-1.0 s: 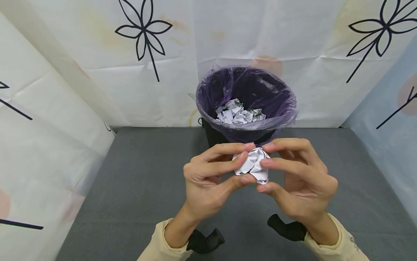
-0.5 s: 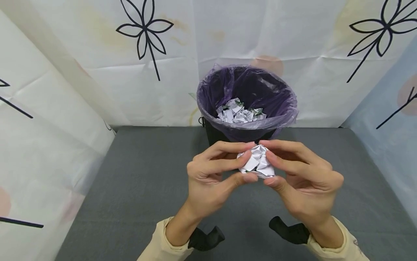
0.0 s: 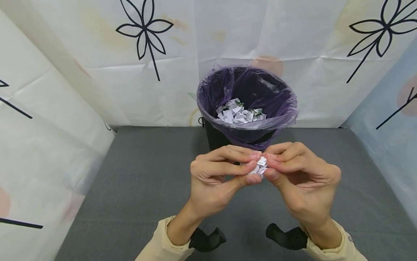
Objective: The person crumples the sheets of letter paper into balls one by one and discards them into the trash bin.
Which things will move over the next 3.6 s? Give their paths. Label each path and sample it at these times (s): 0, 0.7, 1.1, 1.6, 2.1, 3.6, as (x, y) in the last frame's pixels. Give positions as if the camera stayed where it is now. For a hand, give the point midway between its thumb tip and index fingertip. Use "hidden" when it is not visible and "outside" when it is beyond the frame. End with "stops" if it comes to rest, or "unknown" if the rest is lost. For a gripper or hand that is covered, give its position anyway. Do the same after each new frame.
crumpled white paper ball: (260, 166) (261, 156) (256, 159) (255, 164) (255, 161) hidden
left hand: (258, 175) (264, 161) (254, 162) stops
right hand: (270, 171) (274, 150) (269, 165) (265, 167) (265, 165) unknown

